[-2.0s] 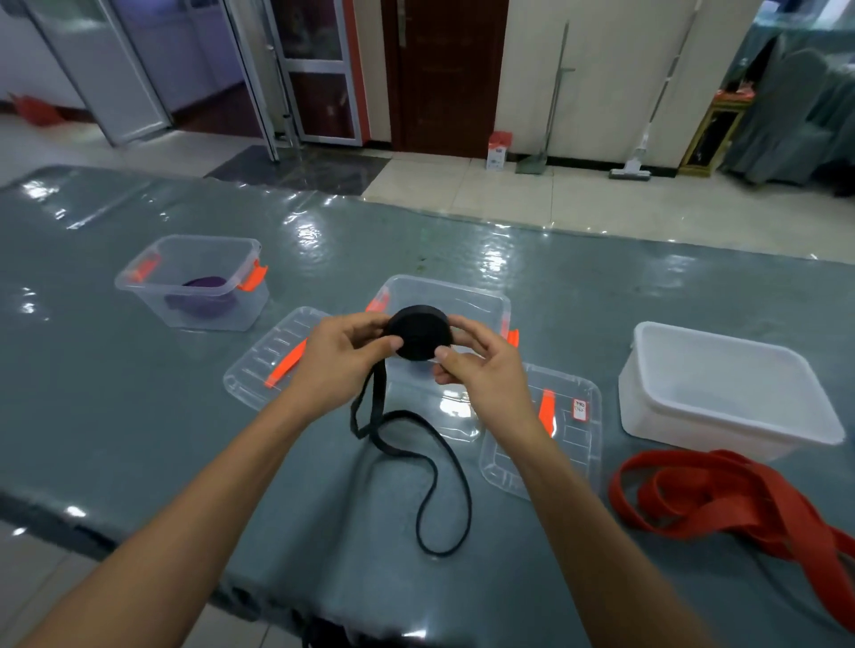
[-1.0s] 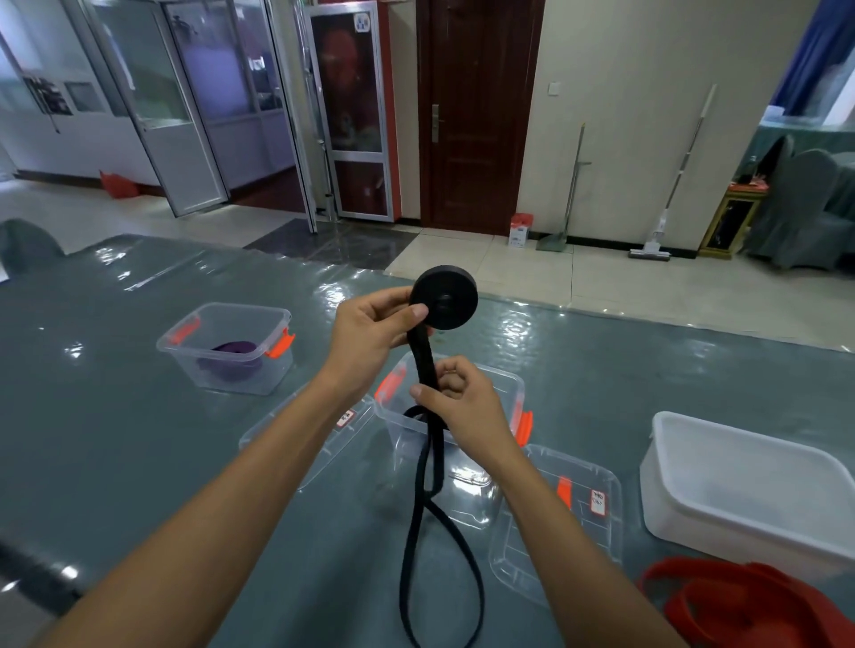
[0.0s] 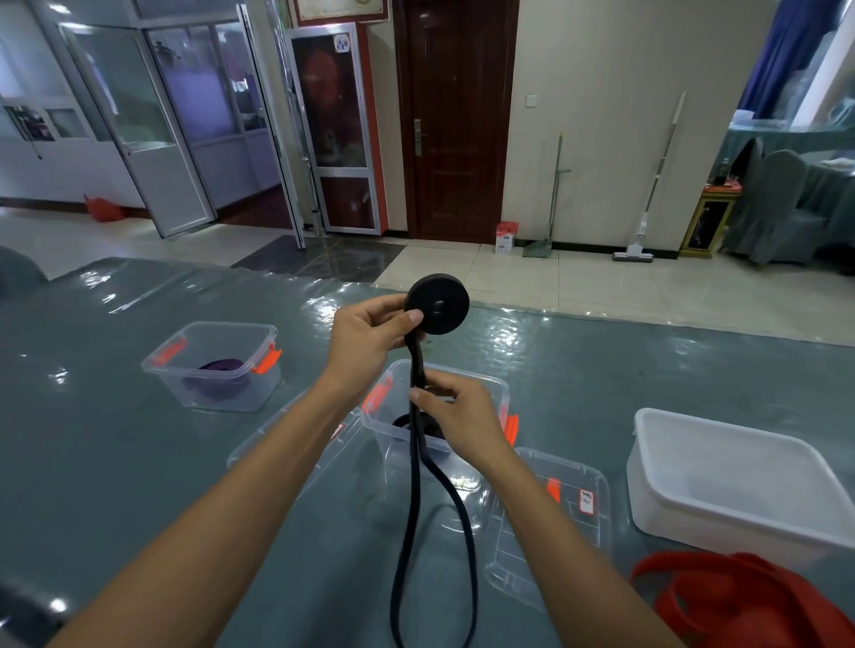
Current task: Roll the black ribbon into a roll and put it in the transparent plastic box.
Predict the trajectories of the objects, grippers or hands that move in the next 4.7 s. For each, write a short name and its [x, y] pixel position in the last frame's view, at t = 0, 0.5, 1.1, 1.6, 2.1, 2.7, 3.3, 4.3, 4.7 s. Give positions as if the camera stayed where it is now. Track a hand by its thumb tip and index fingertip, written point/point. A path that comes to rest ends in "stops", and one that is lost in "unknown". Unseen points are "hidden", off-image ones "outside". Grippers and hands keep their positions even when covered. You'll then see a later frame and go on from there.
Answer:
black ribbon: [437, 305] [414, 386] [427, 441] [434, 469] [428, 455] [421, 474] [391, 485] [304, 396] [293, 398]
left hand: [415, 318]/[417, 303] [394, 388]/[406, 376] [406, 455]/[420, 437] [415, 473]/[428, 465] [405, 465]/[416, 441] [398, 474]/[410, 454] [372, 486]/[385, 471] [291, 404]/[289, 382] [281, 399]/[290, 390]
right hand: [413, 389]/[407, 374] [438, 408]/[445, 372] [447, 449]/[445, 427] [446, 476]/[432, 449] [448, 464]/[447, 436] [440, 475]/[439, 450] [408, 486]/[395, 468] [318, 397]/[311, 381] [306, 405]/[305, 379]

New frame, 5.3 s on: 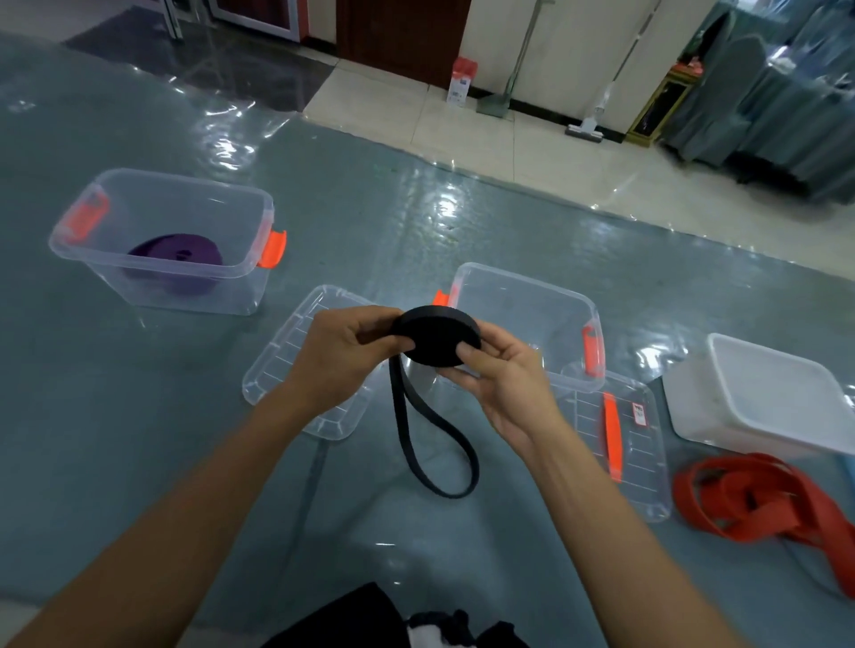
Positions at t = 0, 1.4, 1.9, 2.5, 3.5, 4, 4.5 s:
black ribbon: [436, 335] [482, 405] [518, 449] [673, 480] [751, 479] [668, 397] [561, 365]
left hand: [404, 341]/[410, 314] [458, 407]/[467, 387] [489, 450]/[499, 435] [633, 496]/[645, 461] [719, 487]/[741, 462] [675, 433]/[687, 414] [527, 375]/[525, 357]
right hand: [458, 354]/[451, 330] [506, 410]/[498, 390] [541, 451]/[532, 412] [702, 495]/[702, 467] [679, 539]/[669, 496] [612, 523]/[610, 510] [615, 508]/[599, 495]

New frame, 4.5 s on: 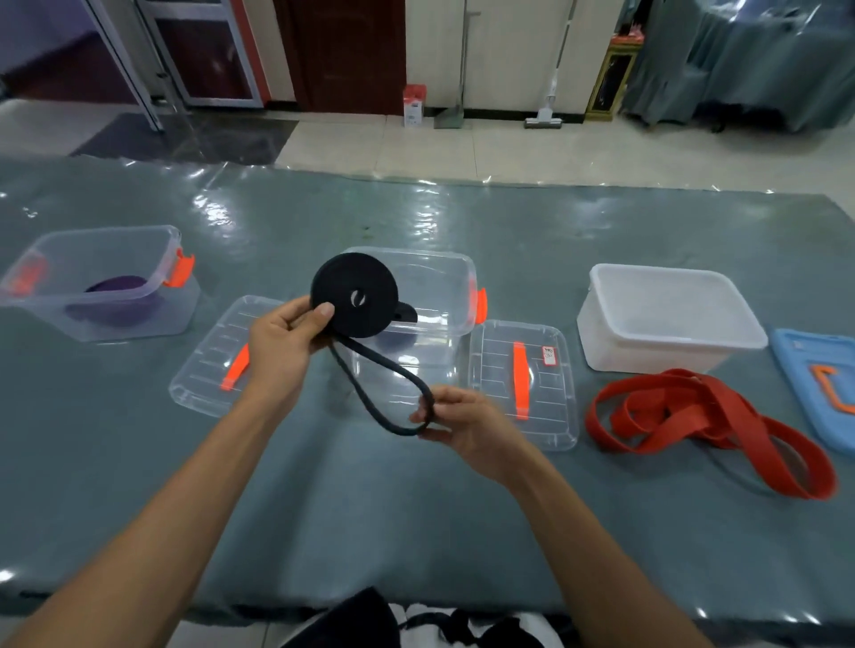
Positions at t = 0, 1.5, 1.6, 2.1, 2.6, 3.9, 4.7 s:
black ribbon: [355, 297] [287, 328] [288, 326] [273, 323] [332, 297] [397, 320] [403, 317]
left hand: [327, 310]/[332, 298] [249, 319]/[257, 314] [249, 322]/[256, 314] [227, 324]/[225, 295] [284, 282]/[288, 260] [382, 305]/[373, 313] [383, 302]/[377, 305]
right hand: [431, 412]/[419, 404] [288, 321]/[280, 305] [289, 317]/[280, 307] [279, 319]/[272, 293] [349, 296]/[341, 275] [405, 309]/[409, 314] [412, 309]/[420, 298]

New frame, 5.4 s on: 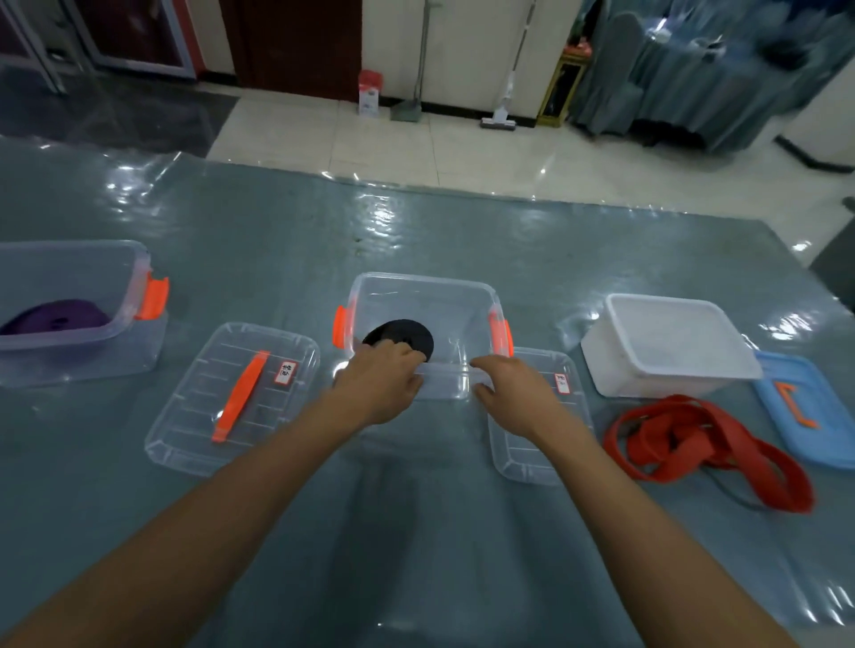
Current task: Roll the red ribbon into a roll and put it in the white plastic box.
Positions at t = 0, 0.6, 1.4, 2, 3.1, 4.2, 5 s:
red ribbon: [701, 441] [701, 441] [701, 441] [680, 434] [776, 412] [768, 433] [756, 462]
left hand: [418, 373]/[418, 361] [599, 441]/[586, 428] [691, 473]/[686, 461] [765, 479]/[755, 463] outside outside outside
right hand: [477, 385]/[472, 364] [652, 468]/[635, 448] [745, 502]/[732, 475] [809, 522]/[799, 502] outside outside outside

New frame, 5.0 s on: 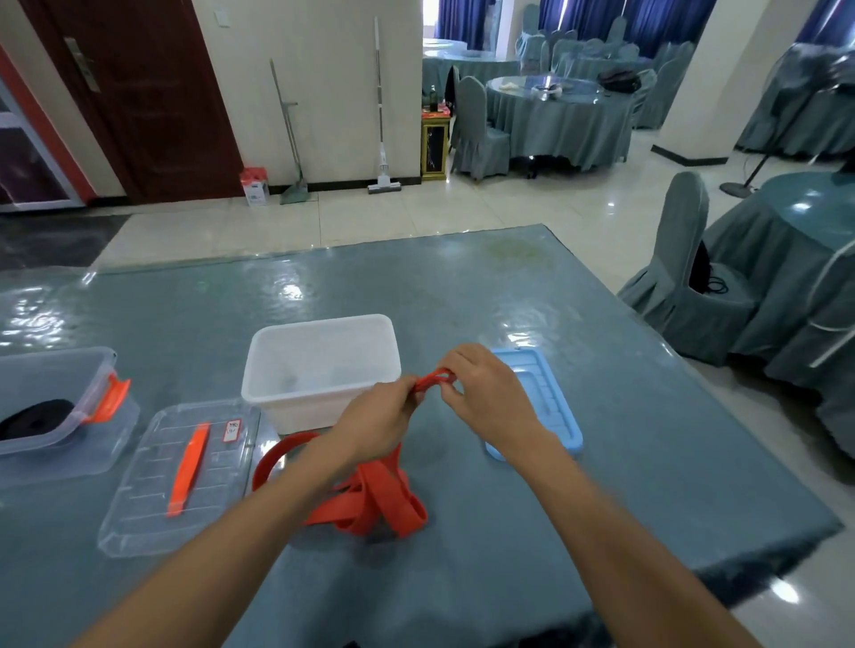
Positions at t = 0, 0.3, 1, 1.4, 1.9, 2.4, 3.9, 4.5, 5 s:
red ribbon: [374, 474] [384, 468] [384, 468] [378, 462] [378, 449] [379, 451] [359, 456] [344, 482] [327, 467]
left hand: [419, 391]/[421, 399] [431, 390]/[442, 377] [430, 397]/[427, 382] [400, 405]/[407, 386] [412, 391]/[412, 365] [399, 399]/[395, 394] [401, 392]/[402, 356] [385, 396]/[382, 364] [398, 391]/[396, 369]
right hand: [446, 383]/[446, 377] [456, 366]/[461, 362] [424, 383]/[422, 382] [394, 372]/[407, 374] [417, 366]/[411, 374] [407, 400]/[400, 374] [412, 386]/[409, 358] [399, 388]/[401, 360] [407, 386]/[399, 348]

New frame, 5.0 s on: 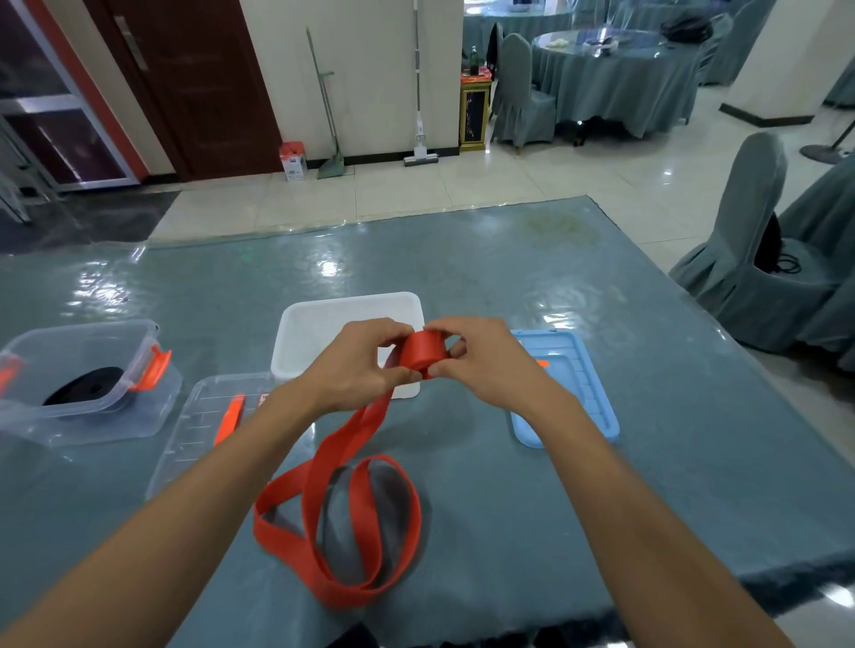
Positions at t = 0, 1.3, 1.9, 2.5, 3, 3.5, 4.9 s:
red ribbon: [347, 448] [289, 461] [219, 466] [181, 458] [167, 470] [177, 456] [167, 445]
left hand: [420, 374]/[418, 351] [317, 400]/[319, 367] [261, 401]/[253, 354] [198, 401]/[206, 356] [205, 424]/[213, 400] [207, 409]/[210, 364] [184, 398]/[184, 358]
right hand: [430, 370]/[422, 330] [331, 401]/[337, 353] [276, 402]/[258, 367] [216, 385]/[216, 353] [218, 418]/[221, 370] [231, 390]/[221, 354] [202, 378]/[209, 341]

